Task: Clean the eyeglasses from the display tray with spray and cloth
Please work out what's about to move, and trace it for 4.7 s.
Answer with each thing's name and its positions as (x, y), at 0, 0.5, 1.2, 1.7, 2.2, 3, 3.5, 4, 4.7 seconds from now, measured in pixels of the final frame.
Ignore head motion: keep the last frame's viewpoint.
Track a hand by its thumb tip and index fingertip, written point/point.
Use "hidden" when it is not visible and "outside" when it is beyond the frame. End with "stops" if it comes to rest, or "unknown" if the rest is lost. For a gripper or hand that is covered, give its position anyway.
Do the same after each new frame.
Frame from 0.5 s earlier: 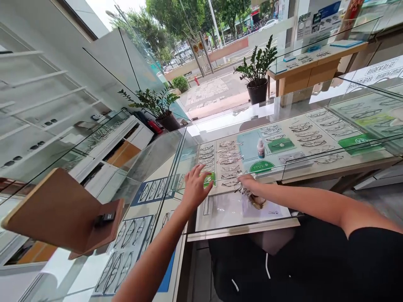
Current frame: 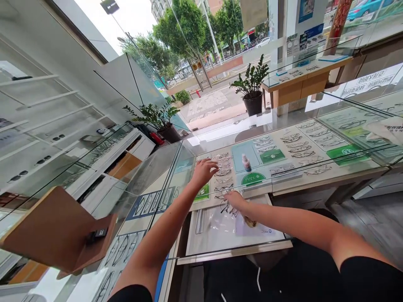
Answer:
bunch of thin-framed eyeglasses: (229, 207) (224, 200) (215, 187) hidden hidden (225, 165) stops
left hand: (218, 170)/(218, 171) (223, 157)/(222, 161) (171, 195)/(173, 196) (170, 199)/(173, 200) (170, 199)/(173, 200) (171, 199)/(174, 200) (171, 200)/(174, 199) (190, 208)/(190, 197) (225, 195)/(226, 192)

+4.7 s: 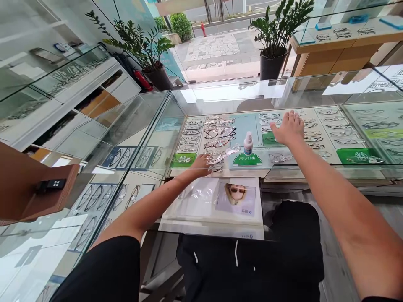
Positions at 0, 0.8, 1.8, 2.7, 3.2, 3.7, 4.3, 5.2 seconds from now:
black-framed eyeglasses: (215, 166) (217, 194) (186, 137) (177, 140) stops
left hand: (211, 170)/(214, 167) (207, 196)/(208, 196) (180, 143)/(178, 143) (219, 152)/(220, 149) (220, 145)/(220, 143) (221, 142)/(218, 139) (214, 138)/(219, 136) (216, 129)/(219, 129)

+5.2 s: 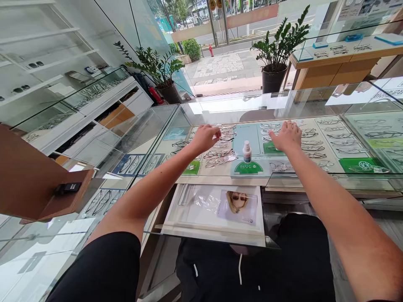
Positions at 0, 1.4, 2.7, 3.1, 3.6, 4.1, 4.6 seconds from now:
left hand: (218, 138)/(221, 138) (221, 123)/(222, 123) (225, 123)/(225, 125) (225, 126)/(225, 127) (226, 130)/(225, 131) (223, 128)/(223, 129) (223, 129)/(222, 128)

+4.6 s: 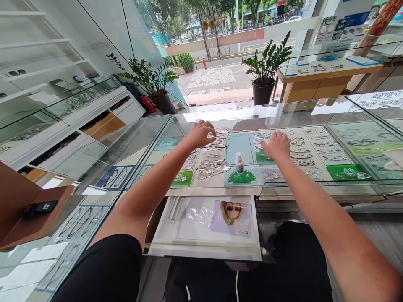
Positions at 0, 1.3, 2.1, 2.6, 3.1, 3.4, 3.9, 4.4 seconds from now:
bunch of thin-framed eyeglasses: (213, 154) (215, 153) (216, 147) (217, 144) stops
black-framed eyeglasses: hidden (174, 157) (174, 157) (174, 157) (174, 157) (176, 157) (179, 158) (183, 152)
left hand: (216, 139)/(215, 139) (215, 175)/(212, 172) (212, 155)/(216, 153) (212, 155)/(214, 154) (213, 156)/(212, 157) (201, 153)/(201, 151) (174, 163)/(176, 160) (183, 152)/(187, 150)

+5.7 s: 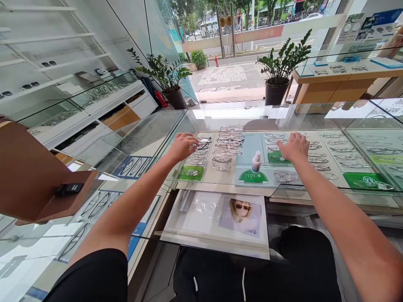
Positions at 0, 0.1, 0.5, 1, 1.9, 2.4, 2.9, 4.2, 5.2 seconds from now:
black-framed eyeglasses: (200, 143) (201, 148) (198, 153) (197, 153) (200, 149) stops
thin metal-framed eyeglasses: (222, 165) (222, 165) (222, 165) (222, 165) (222, 165) (222, 165) (223, 164) (208, 161) (202, 138)
left hand: (197, 147)/(200, 148) (197, 151)/(200, 152) (196, 155)/(198, 157) (193, 157)/(194, 160) (196, 152)/(197, 151) (233, 191)/(227, 194) (220, 168)/(221, 169) (200, 166)/(196, 168) (192, 140)/(192, 140)

